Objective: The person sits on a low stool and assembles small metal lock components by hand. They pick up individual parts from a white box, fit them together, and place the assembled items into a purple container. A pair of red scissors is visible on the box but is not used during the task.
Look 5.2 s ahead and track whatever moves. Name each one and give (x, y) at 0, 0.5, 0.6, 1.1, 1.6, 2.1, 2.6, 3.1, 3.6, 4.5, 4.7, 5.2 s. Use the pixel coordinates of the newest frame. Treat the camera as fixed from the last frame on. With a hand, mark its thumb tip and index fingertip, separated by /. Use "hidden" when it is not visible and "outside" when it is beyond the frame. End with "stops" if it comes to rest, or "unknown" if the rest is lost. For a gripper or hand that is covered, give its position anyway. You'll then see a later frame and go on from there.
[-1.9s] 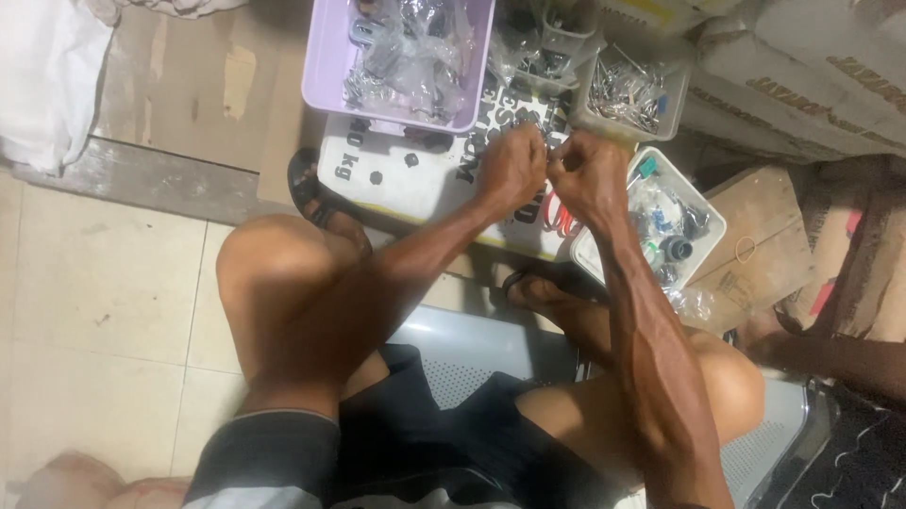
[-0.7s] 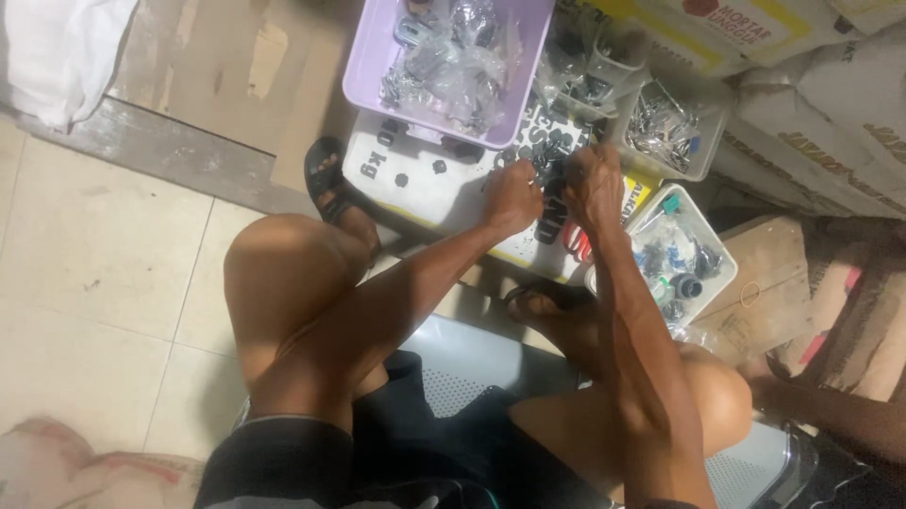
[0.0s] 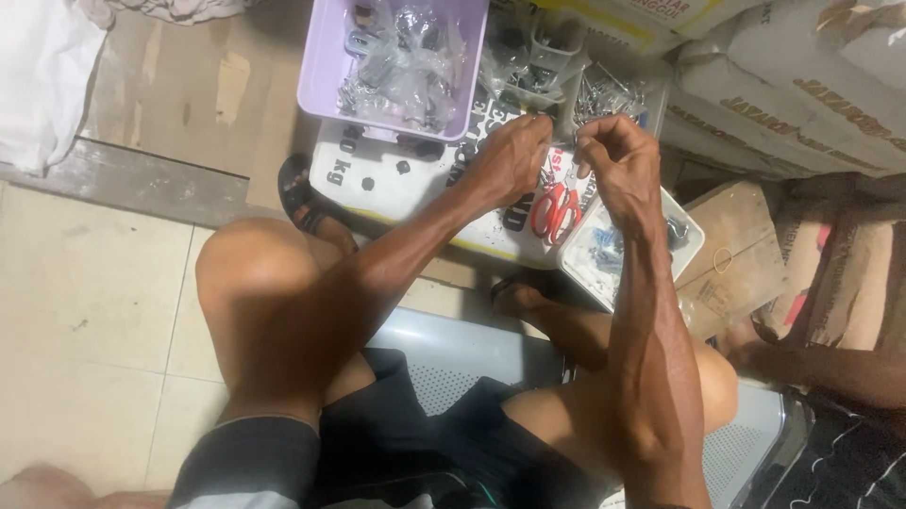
small metal pin: (573, 143) (549, 151) (542, 154) (541, 172) hidden hidden hidden hidden hidden hidden hidden hidden
small metal pin: hidden hidden hidden hidden hidden hidden hidden (524, 146) (591, 135) (543, 153) (543, 157) hidden
left hand: (542, 148)/(544, 149) (535, 164)/(539, 169) (532, 166)/(534, 170) (504, 172)/(504, 176) (485, 173)/(490, 176) (482, 178)/(484, 184) (486, 184)/(489, 191) (505, 174)/(506, 174) (576, 143)/(578, 143) (507, 147)/(508, 139) (501, 147)/(504, 156) (495, 178)/(492, 169)
right hand: (580, 142)/(578, 137) (553, 164)/(547, 155) (542, 158)/(540, 152) (541, 170)/(542, 157) (539, 171)/(538, 160) (536, 163)/(543, 148) (520, 160)/(521, 162) (529, 147)/(528, 139) (603, 144)/(602, 137) (544, 167)/(548, 159) (545, 166)/(549, 158) (514, 154)/(512, 142)

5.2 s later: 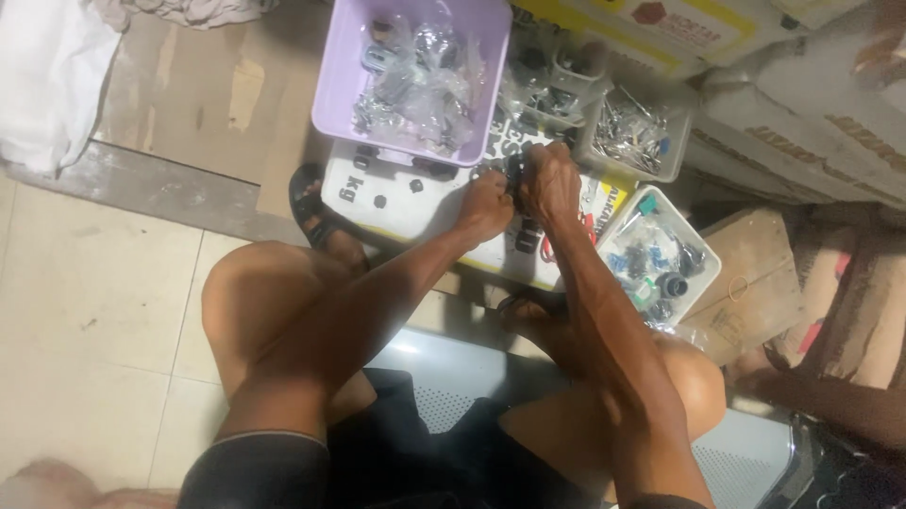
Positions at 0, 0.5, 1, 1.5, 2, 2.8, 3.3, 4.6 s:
left hand: (509, 197)/(506, 186) (514, 199)/(513, 191) (514, 181)/(515, 167) (514, 199)/(511, 191) (552, 172)/(554, 177) (558, 182)/(556, 190) (573, 178)/(576, 183) (532, 112)/(542, 116)
right hand: (529, 174)/(528, 162) (513, 170)/(518, 158) (554, 180)/(552, 170) (528, 172)/(523, 155) (578, 169)/(581, 154) (577, 191)/(584, 177) (581, 195)/(584, 183) (510, 169)/(514, 180)

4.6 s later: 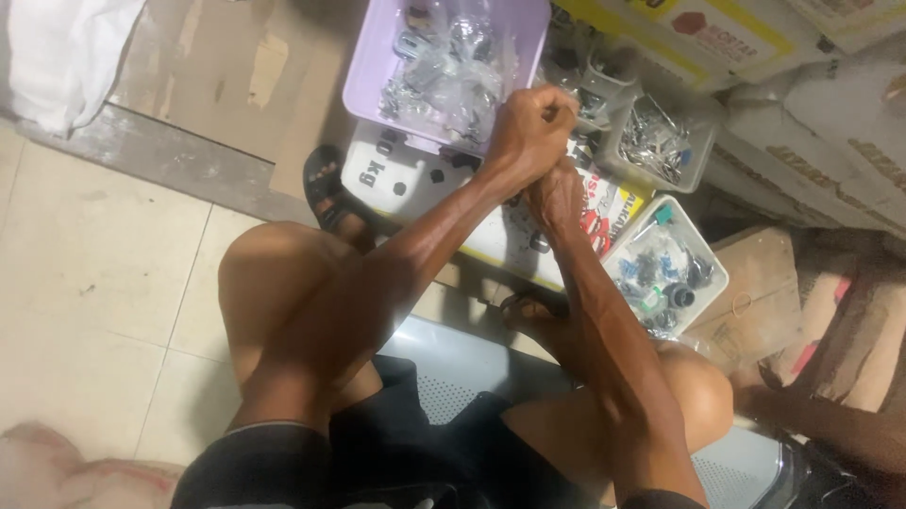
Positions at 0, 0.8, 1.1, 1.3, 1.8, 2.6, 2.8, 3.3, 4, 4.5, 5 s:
small metal lock component: hidden (583, 168) (594, 159) (594, 161) (593, 172) (601, 173) (602, 173) (593, 177) (612, 169) (635, 179) (616, 175)
left hand: (569, 112)/(579, 117) (572, 166)/(581, 170) (589, 162)/(591, 158) (596, 161)/(592, 160) (587, 165)/(588, 174) (601, 172)/(598, 178) (598, 175)/(596, 184) (590, 169)/(592, 169) (603, 177)/(604, 174) (621, 185)/(624, 181) (607, 188)/(610, 178)
right hand: (533, 167)/(536, 179) (583, 176)/(585, 158) (599, 170)/(604, 155) (592, 169)/(596, 162) (593, 177)/(598, 171) (606, 187)/(607, 181) (599, 187)/(603, 179) (598, 180)/(602, 176) (614, 177)/(619, 173) (636, 181)/(639, 179) (622, 182)/(626, 183)

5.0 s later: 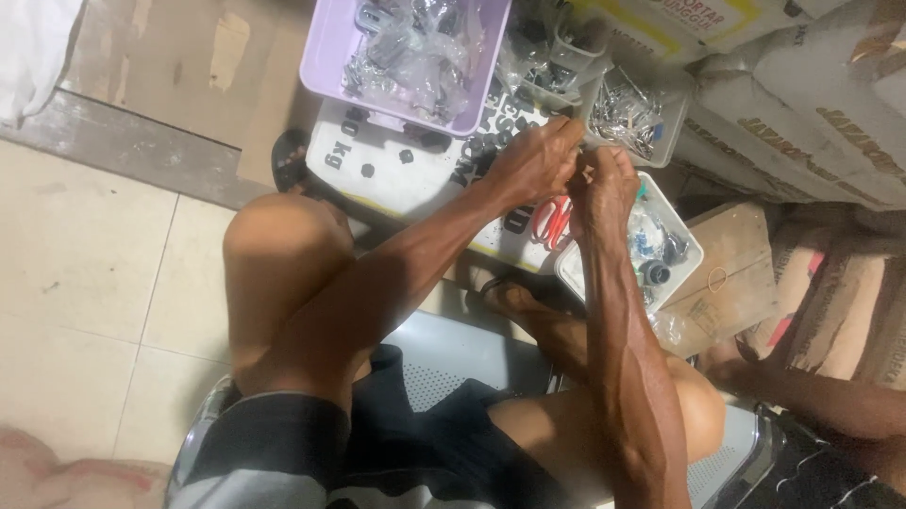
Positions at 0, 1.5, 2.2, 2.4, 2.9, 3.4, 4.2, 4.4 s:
long metal pin: hidden (539, 162) (586, 159) (580, 147) (558, 145) (565, 144) hidden hidden
left hand: (572, 162)/(576, 151) (491, 157)/(491, 158) (493, 158)/(497, 151) (502, 175)/(508, 167) (530, 130)/(530, 127) (555, 141)/(562, 137) (488, 186)/(483, 173) (487, 171)/(489, 160)
right hand: (589, 156)/(592, 157) (545, 172)/(537, 166) (587, 170)/(595, 157) (584, 168)/(593, 156) (566, 159)/(563, 147) (568, 151)/(568, 142) (540, 153)/(541, 145) (529, 157)/(528, 140)

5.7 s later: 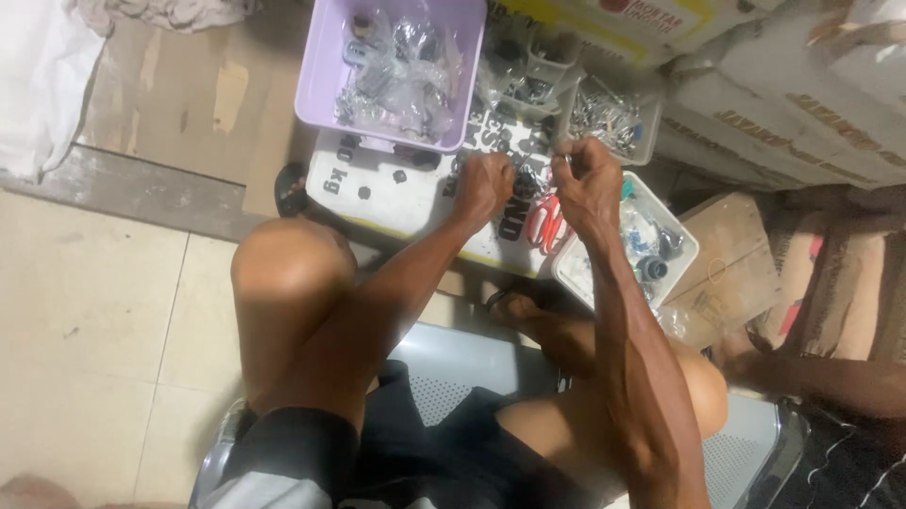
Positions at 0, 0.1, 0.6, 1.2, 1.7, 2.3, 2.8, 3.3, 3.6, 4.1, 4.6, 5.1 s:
long metal pin: (559, 154) (557, 158) (562, 140) (546, 130) (552, 110) hidden hidden hidden hidden hidden hidden hidden
long metal pin: hidden hidden hidden hidden hidden hidden hidden (530, 146) (555, 151) (543, 165) (523, 153) (529, 160)
left hand: (512, 165)/(508, 172) (523, 164)/(526, 167) (532, 131)/(534, 121) (538, 132)/(540, 123) (536, 108)/(547, 107) (535, 117)/(534, 114) (498, 176)/(492, 175) (491, 176)/(489, 179) (488, 177)/(488, 173) (509, 156)/(511, 164) (510, 144)/(510, 137) (512, 148)/(517, 142)
right hand: (557, 158)/(556, 150) (570, 165)/(572, 157) (585, 150)/(579, 140) (569, 140)/(560, 129) (560, 119)/(557, 97) (500, 144)/(511, 137) (506, 176)/(506, 165) (537, 154)/(531, 145) (568, 161)/(565, 151) (551, 168)/(547, 164) (535, 166)/(529, 150) (538, 169)/(530, 158)

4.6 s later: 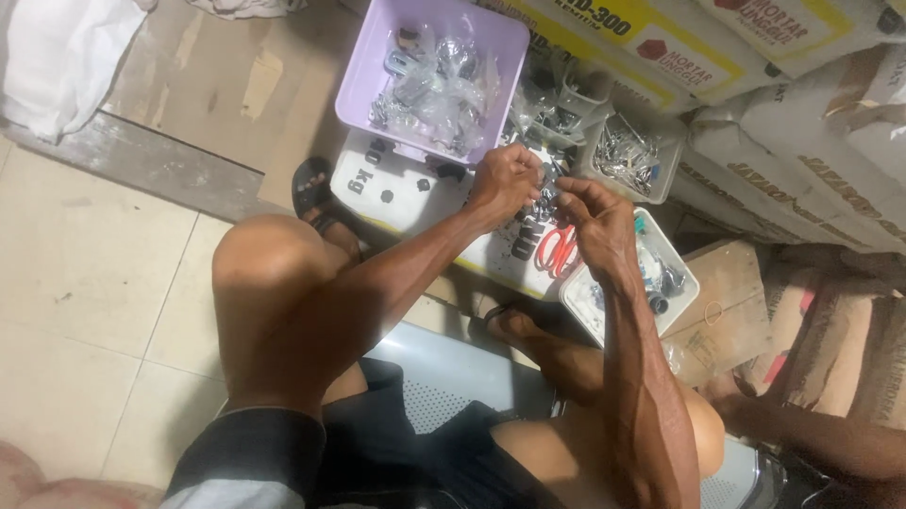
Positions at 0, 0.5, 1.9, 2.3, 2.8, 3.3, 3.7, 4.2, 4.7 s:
long metal pin: hidden hidden hidden (578, 186) (556, 183) (557, 179) (563, 167) (571, 167) (557, 164)
left hand: (539, 173)/(539, 166) (540, 177)/(545, 172) (517, 205)/(518, 207) (538, 183)/(542, 178) (544, 166)/(546, 160) (539, 161)/(546, 156) (548, 155)/(547, 149) (550, 157)/(550, 151) (541, 162)/(550, 161)
right hand: (562, 198)/(558, 181) (564, 200)/(556, 189) (546, 198)/(547, 194) (589, 188)/(587, 180) (571, 189)/(569, 176) (570, 184)/(566, 173) (578, 175)/(575, 166) (593, 173)/(585, 167) (569, 173)/(565, 168)

